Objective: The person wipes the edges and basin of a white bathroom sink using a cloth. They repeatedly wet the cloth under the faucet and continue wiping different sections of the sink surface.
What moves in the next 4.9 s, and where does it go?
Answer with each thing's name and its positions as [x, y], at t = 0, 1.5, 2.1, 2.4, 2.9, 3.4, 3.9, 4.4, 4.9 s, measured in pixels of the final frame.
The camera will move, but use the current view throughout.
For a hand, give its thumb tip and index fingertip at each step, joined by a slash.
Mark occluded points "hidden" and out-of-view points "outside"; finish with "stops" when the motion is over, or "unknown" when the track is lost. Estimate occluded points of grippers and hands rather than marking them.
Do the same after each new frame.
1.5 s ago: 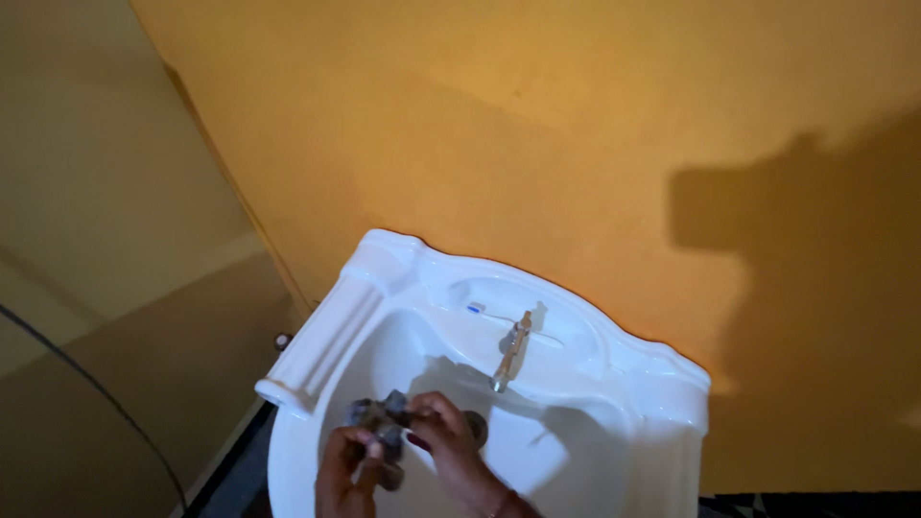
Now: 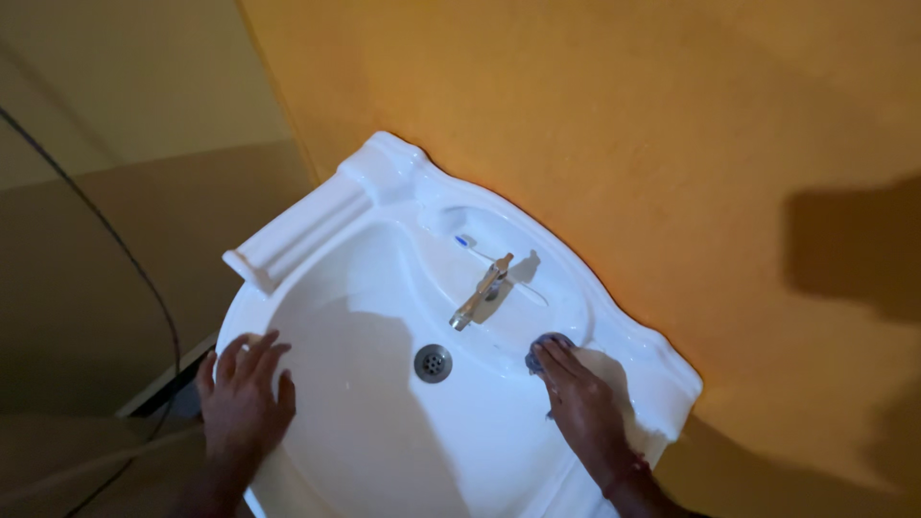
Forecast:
blue-grey checked cloth: [547, 350] [343, 380] [283, 387] [304, 277] [325, 222] [286, 204] [364, 148] [301, 324] [372, 159]
left hand: [286, 373]/[286, 347] [273, 350]/[293, 331] [220, 342]/[203, 320] [220, 339]/[204, 319] [222, 343]/[204, 319] [291, 288]/[222, 275] [283, 277]/[230, 278] [256, 271]/[235, 289] [264, 271]/[238, 287]
right hand: [548, 376]/[539, 350] [366, 376]/[356, 346] [285, 431]/[277, 381] [288, 305]/[297, 263] [328, 258]/[314, 212] [295, 212]/[285, 197] [371, 166]/[363, 158] [305, 298]/[305, 291] [371, 119]/[394, 124]

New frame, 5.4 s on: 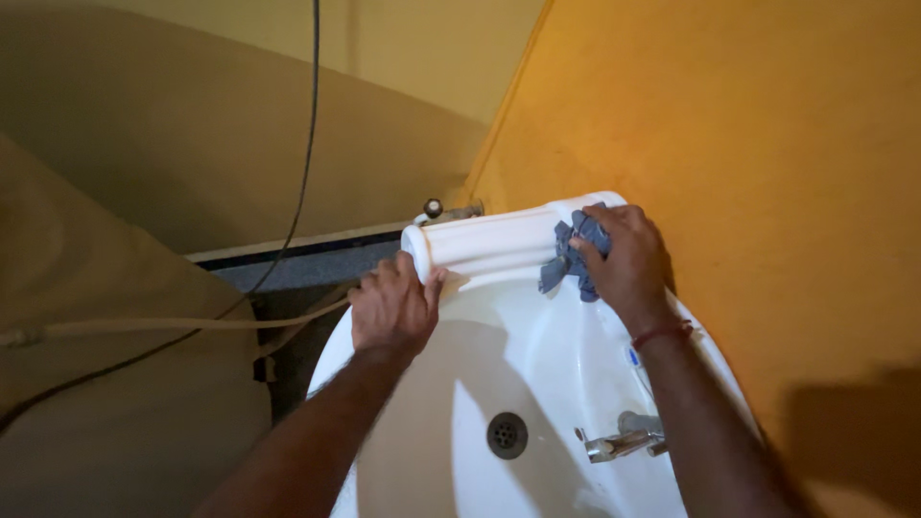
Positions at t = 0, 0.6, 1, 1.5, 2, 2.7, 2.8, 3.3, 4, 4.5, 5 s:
blue-grey checked cloth: [576, 252] [510, 218] [470, 271] [456, 252] [541, 229] [538, 237] [513, 242] [531, 239] [521, 249] [539, 275] [522, 293]
right hand: [575, 241]/[591, 209] [513, 215]/[510, 213] [486, 234]/[481, 218] [464, 257]/[462, 239] [540, 239]/[546, 215] [537, 250]/[542, 226] [513, 257]/[515, 244] [532, 239]/[538, 238] [520, 262]/[528, 241] [546, 300]/[565, 245] [524, 305]/[531, 281]

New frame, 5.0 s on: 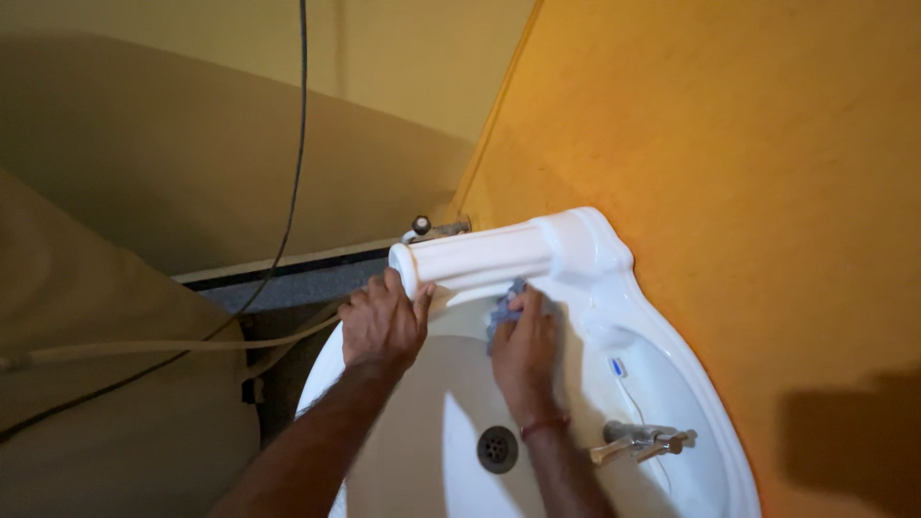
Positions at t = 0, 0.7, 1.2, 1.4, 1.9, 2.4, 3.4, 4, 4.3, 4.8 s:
blue-grey checked cloth: [507, 308] [482, 403] [490, 419] [491, 411] [476, 417] [439, 429] [559, 394] [588, 280] [596, 295] [524, 309]
left hand: [430, 288]/[391, 289] [428, 286]/[392, 286] [434, 299]/[397, 274] [439, 373]/[445, 359] [431, 354]/[435, 372] [410, 313]/[439, 311] [472, 329]/[468, 321] [498, 273]/[489, 234] [496, 279]/[489, 231] [489, 283]/[490, 223]
right hand: [509, 319]/[516, 296] [529, 388]/[519, 372] [548, 394]/[534, 376] [549, 407]/[525, 383] [505, 438]/[548, 395] [514, 475]/[550, 426] [645, 396]/[644, 367] [544, 278]/[547, 251] [546, 272]/[544, 242] [552, 269]/[545, 244]

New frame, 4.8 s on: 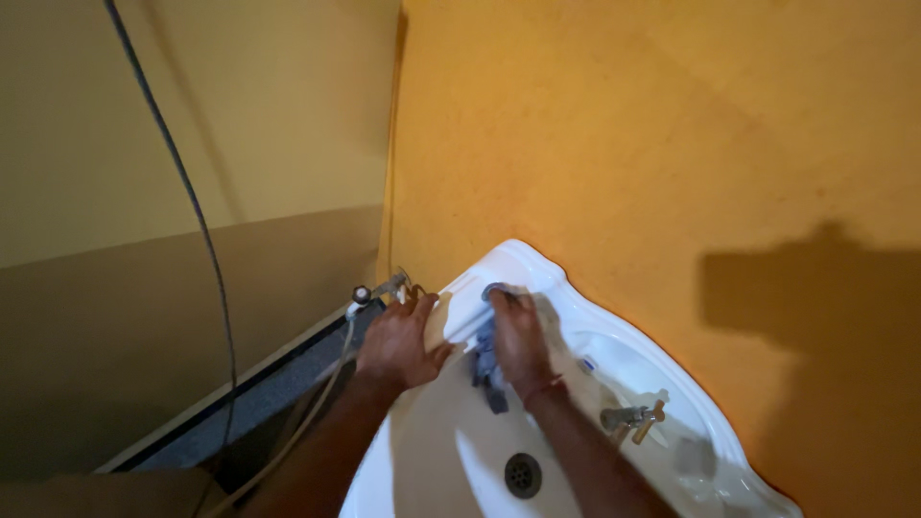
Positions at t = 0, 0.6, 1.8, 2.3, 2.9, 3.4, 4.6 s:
blue-grey checked cloth: [488, 357] [471, 353] [489, 376] [468, 326] [496, 359] [497, 368] [509, 404]
right hand: [498, 313]/[483, 293] [475, 315]/[468, 306] [496, 316]/[485, 295] [479, 332]/[469, 318] [504, 315]/[491, 300] [500, 311]/[489, 299] [508, 324]/[501, 296]

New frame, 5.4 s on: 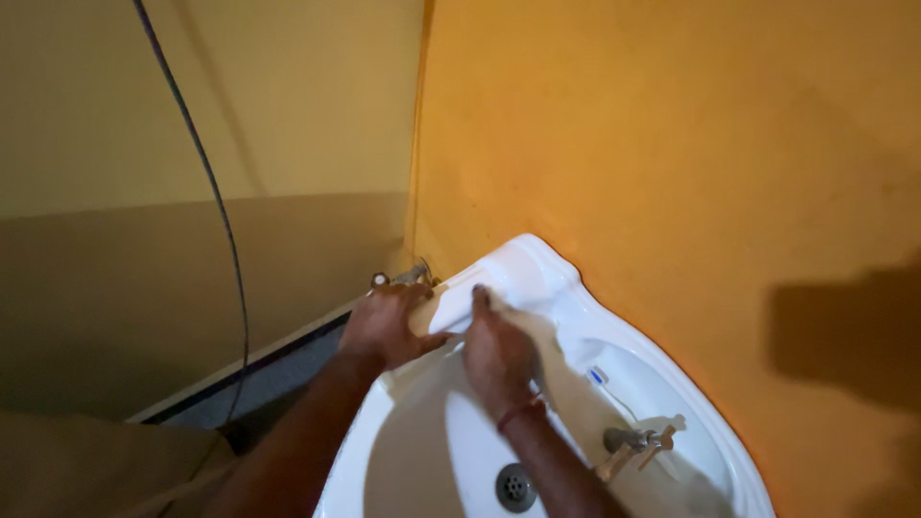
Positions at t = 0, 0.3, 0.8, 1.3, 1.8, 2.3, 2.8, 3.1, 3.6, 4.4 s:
blue-grey checked cloth: [492, 395] [490, 392] [471, 393] [475, 389] [487, 378] [491, 390] [496, 402] [493, 405] [495, 416] [525, 413]
right hand: [469, 319]/[478, 300] [493, 298]/[496, 291] [485, 299]/[486, 294] [492, 305]/[492, 288] [495, 298]/[500, 283] [480, 310]/[480, 294] [517, 344]/[514, 295] [514, 337]/[531, 306] [515, 367]/[547, 327] [530, 345]/[555, 320]

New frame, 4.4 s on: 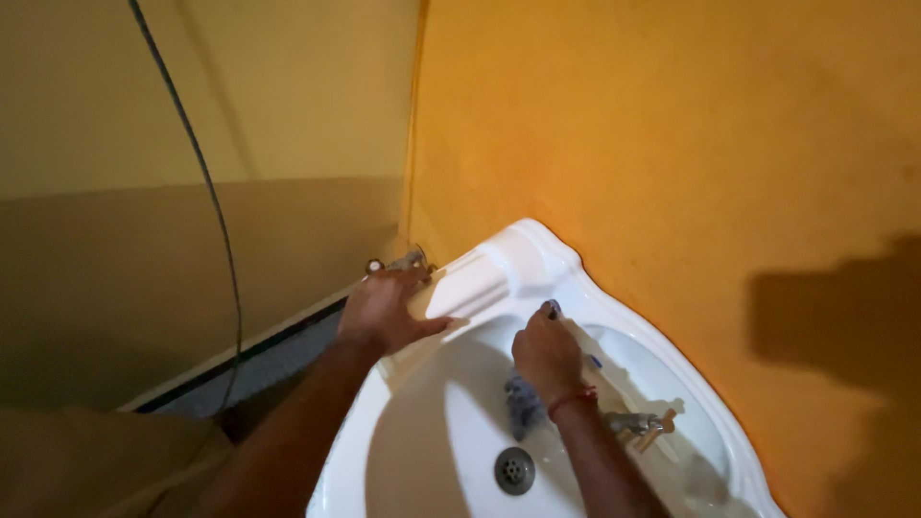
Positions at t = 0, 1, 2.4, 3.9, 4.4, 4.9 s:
blue-grey checked cloth: [524, 403] [526, 403] [501, 288] [528, 377] [530, 373] [538, 422]
left hand: [454, 331]/[426, 283] [456, 331]/[423, 281] [448, 331]/[423, 281] [453, 332]/[422, 282] [455, 331]/[426, 281] [459, 338]/[447, 298]
right hand: [530, 336]/[554, 312] [546, 347]/[555, 309] [476, 323]/[502, 279] [568, 335]/[608, 296] [570, 326]/[598, 290] [578, 389]/[584, 343]

